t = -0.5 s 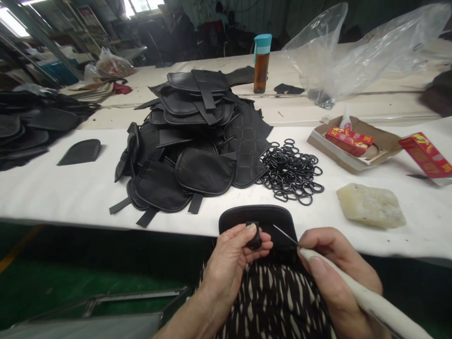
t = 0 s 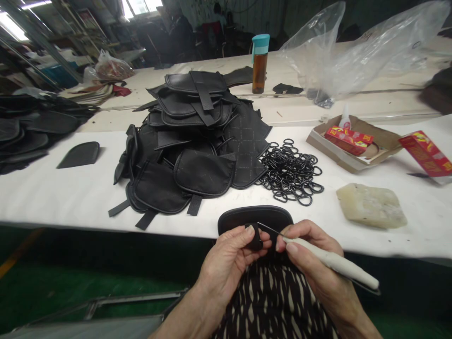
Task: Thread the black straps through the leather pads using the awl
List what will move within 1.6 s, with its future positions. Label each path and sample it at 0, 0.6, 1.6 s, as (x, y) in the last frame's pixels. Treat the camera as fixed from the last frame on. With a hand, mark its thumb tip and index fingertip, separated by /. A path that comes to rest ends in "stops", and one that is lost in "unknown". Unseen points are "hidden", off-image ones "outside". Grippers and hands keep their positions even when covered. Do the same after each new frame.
awl with white wrapped handle: (327, 259) (325, 260) (393, 269)
right hand: (290, 246)/(288, 242) (284, 246)/(283, 245) (346, 261)/(349, 257)

